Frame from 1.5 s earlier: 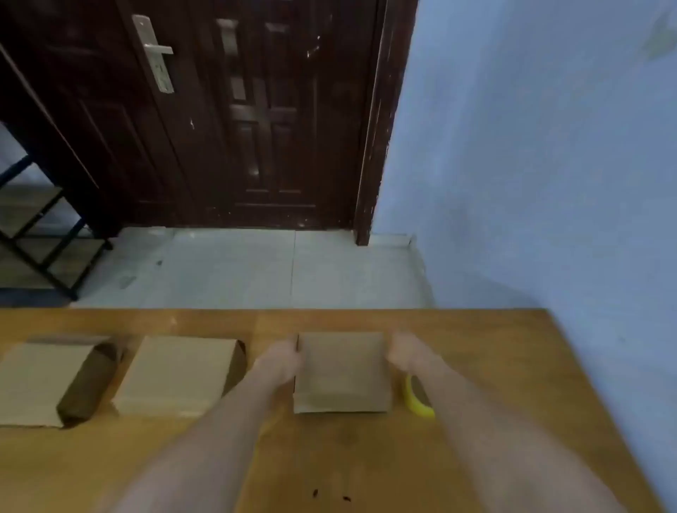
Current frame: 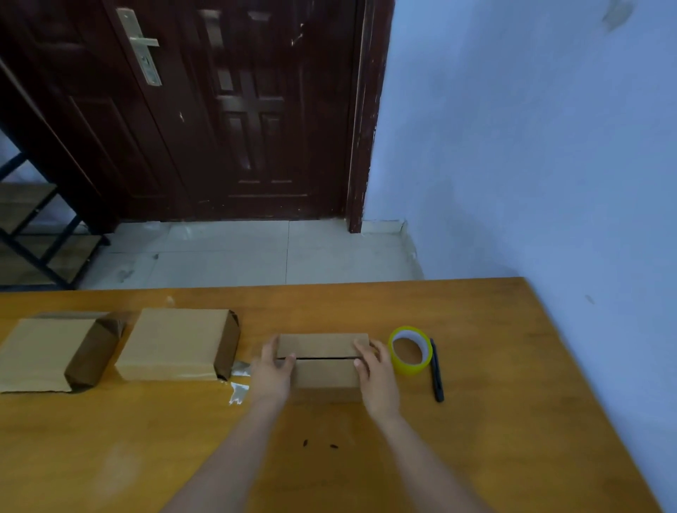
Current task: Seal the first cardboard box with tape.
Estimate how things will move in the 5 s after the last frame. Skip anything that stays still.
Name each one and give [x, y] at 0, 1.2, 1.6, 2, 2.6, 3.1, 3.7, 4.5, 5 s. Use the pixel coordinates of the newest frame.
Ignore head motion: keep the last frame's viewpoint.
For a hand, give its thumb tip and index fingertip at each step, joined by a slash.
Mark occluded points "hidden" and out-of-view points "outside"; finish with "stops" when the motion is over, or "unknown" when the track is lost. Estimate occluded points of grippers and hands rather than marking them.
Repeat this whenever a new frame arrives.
yellow tape roll: [409, 350] [407, 351] [411, 320] [369, 305] [338, 323] [328, 324] [325, 306] [379, 329] [393, 326]
left hand: [290, 352]/[275, 332] [290, 352]/[299, 341] [293, 343]/[300, 338] [350, 296]/[339, 272] [298, 285]/[311, 308] [279, 289]/[301, 308] [274, 291]/[288, 299] [257, 274]/[269, 293] [273, 301]/[279, 315]
right hand: [357, 358]/[354, 340] [426, 356]/[430, 342] [429, 328]/[430, 309] [389, 310]/[387, 284] [362, 321]/[349, 311] [353, 317]/[356, 323] [346, 280]/[327, 292] [352, 310]/[375, 319] [375, 311]/[386, 317]

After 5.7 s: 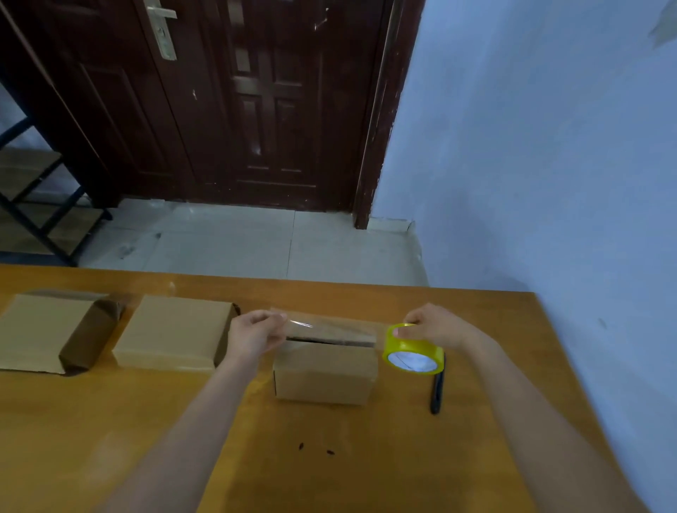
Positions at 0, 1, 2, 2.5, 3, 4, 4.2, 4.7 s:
yellow tape roll: [414, 350] [403, 368] [399, 372] stops
left hand: [284, 316]/[284, 322] [277, 342]/[279, 350] [276, 343]/[276, 350] [272, 351]/[271, 353] [279, 351]/[280, 357] [354, 356]/[343, 346] [354, 355]/[344, 344] [350, 364]/[387, 354]
right hand: [393, 329]/[416, 335] [374, 354]/[391, 358] [373, 358]/[388, 355] [374, 360]/[388, 357] [371, 358]/[384, 360] [389, 359]/[392, 359] [382, 363]/[385, 351] [410, 349]/[411, 363]

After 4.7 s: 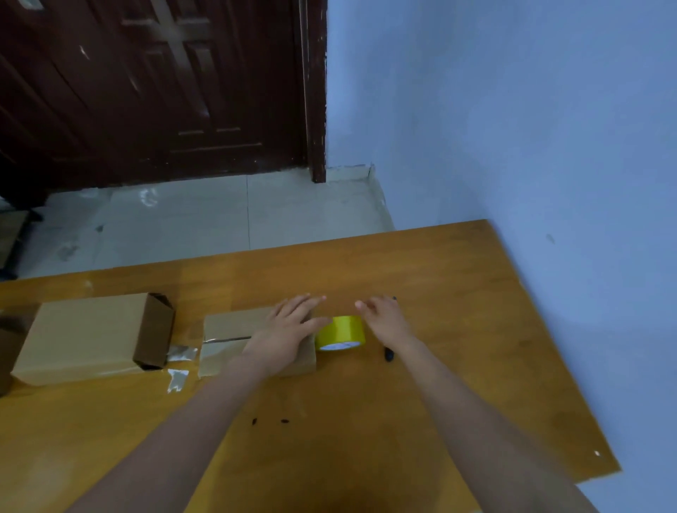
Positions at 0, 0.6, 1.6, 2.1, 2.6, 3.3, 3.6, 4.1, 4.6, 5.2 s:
small cardboard box: [257, 343] [262, 352] [261, 357] [260, 355] [260, 352] [262, 352] [259, 352] [258, 345] stops
yellow tape roll: [341, 332] [341, 331] [339, 330] [339, 330] [340, 332] [341, 333] [341, 334] [347, 332] [353, 334] [362, 335]
black pen-shaped cutter: [390, 333] [390, 310] [350, 349] [341, 346] [379, 354] [390, 355] stops
left hand: [287, 332]/[326, 314] [318, 323]/[330, 323] [326, 357]/[333, 315] [324, 353]/[335, 312] [324, 352]/[335, 311] [327, 356]/[327, 300] [323, 357]/[316, 298] [316, 361]/[315, 339] [320, 354]/[319, 354] [319, 365]/[314, 319]
right hand: [352, 304]/[356, 317] [388, 317]/[387, 318] [349, 345]/[349, 354] [343, 341]/[344, 354] [381, 349]/[384, 366] [344, 310]/[338, 296] [328, 331]/[315, 320] [326, 336]/[322, 330] [331, 324]/[329, 318] [343, 314]/[342, 310]

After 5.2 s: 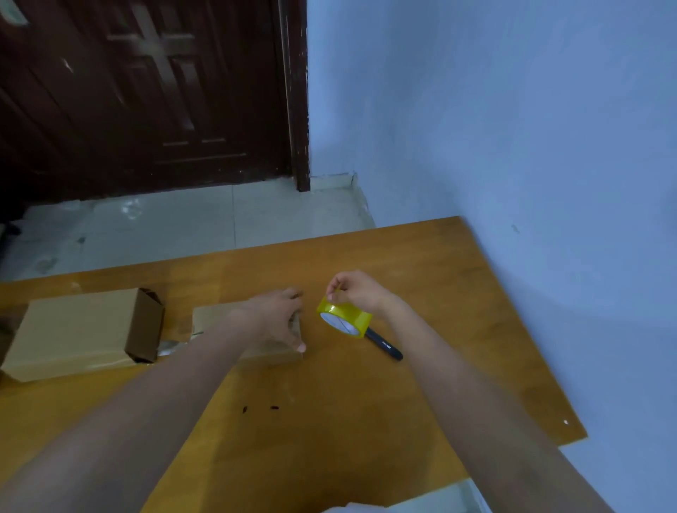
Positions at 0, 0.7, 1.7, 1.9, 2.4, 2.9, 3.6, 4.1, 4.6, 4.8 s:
yellow tape roll: [345, 316] [329, 290] [347, 324] [347, 340] [340, 375] [310, 393] [301, 389] [303, 386] stops
left hand: [306, 348]/[301, 308] [305, 267]/[296, 274] [302, 253]/[298, 257] [304, 267]/[297, 272] [305, 275]/[298, 279] [281, 294]/[272, 300] [291, 290]/[284, 291] [292, 291]/[288, 292] stops
right hand: [327, 299]/[327, 295] [307, 262]/[302, 259] [320, 288]/[348, 297] [320, 300]/[345, 312] [311, 328]/[341, 335] [297, 378]/[309, 377] [297, 357]/[293, 375] [296, 353]/[295, 368] stops

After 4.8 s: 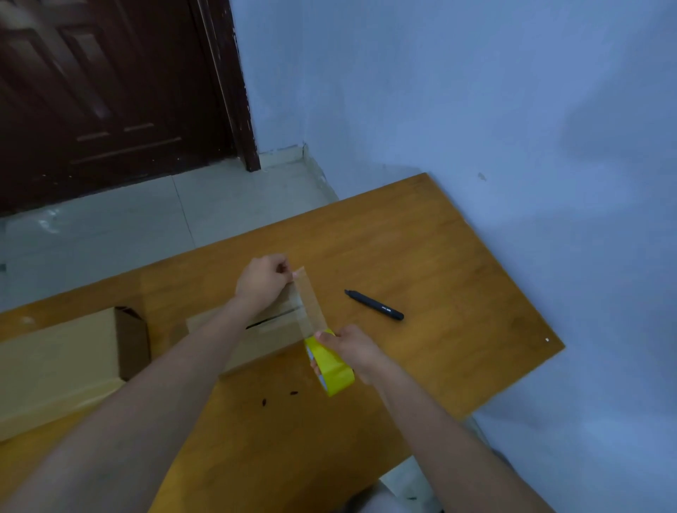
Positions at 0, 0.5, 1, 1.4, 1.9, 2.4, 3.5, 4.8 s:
left hand: [293, 272]/[287, 277] [291, 272]/[287, 279] [282, 277]/[285, 278] [277, 272]/[281, 272] [286, 280]/[287, 273] [286, 279]/[285, 285] [306, 311]/[278, 273] [310, 325]/[279, 274]
right hand: [314, 334]/[317, 349] [311, 331]/[314, 343] [310, 336]/[311, 349] [310, 332]/[313, 344] [308, 328]/[311, 340] [308, 330]/[310, 342] [309, 334]/[306, 346] [310, 319]/[309, 343]

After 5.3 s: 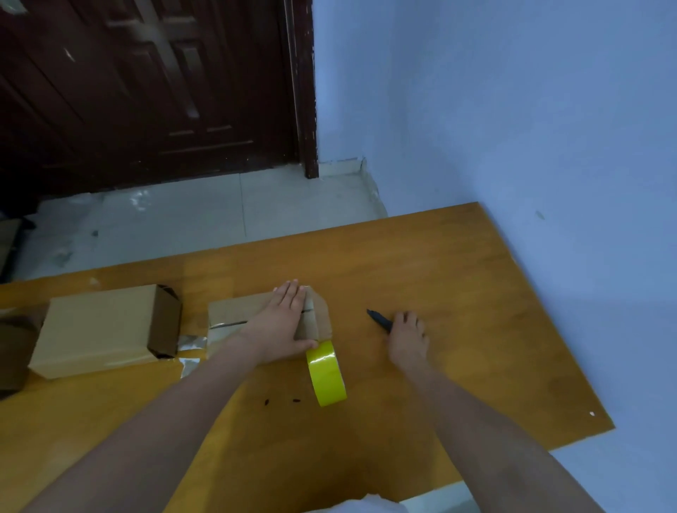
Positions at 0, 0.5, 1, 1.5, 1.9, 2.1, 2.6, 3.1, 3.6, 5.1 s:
yellow tape roll: [326, 373] [326, 373] [326, 373] [326, 373] [326, 373] [328, 376] [320, 380] [314, 383] [315, 383] [360, 391]
black pen-shaped cutter: [390, 327] [371, 320] [354, 340] [387, 324] [396, 344] [400, 354] stops
left hand: [321, 338]/[301, 278] [327, 352]/[300, 279] [325, 355]/[302, 280] [325, 355]/[301, 280] [326, 354]/[301, 279] [324, 352]/[301, 279] [324, 337]/[300, 280] [322, 335]/[301, 279] stops
right hand: [391, 330]/[399, 316] [368, 320]/[366, 318] [349, 339]/[345, 335] [386, 322]/[390, 322] [335, 336]/[335, 329] [315, 358]/[316, 341] [317, 353]/[316, 347] [314, 351]/[316, 348] [316, 348]/[320, 345] [349, 355]/[382, 348]

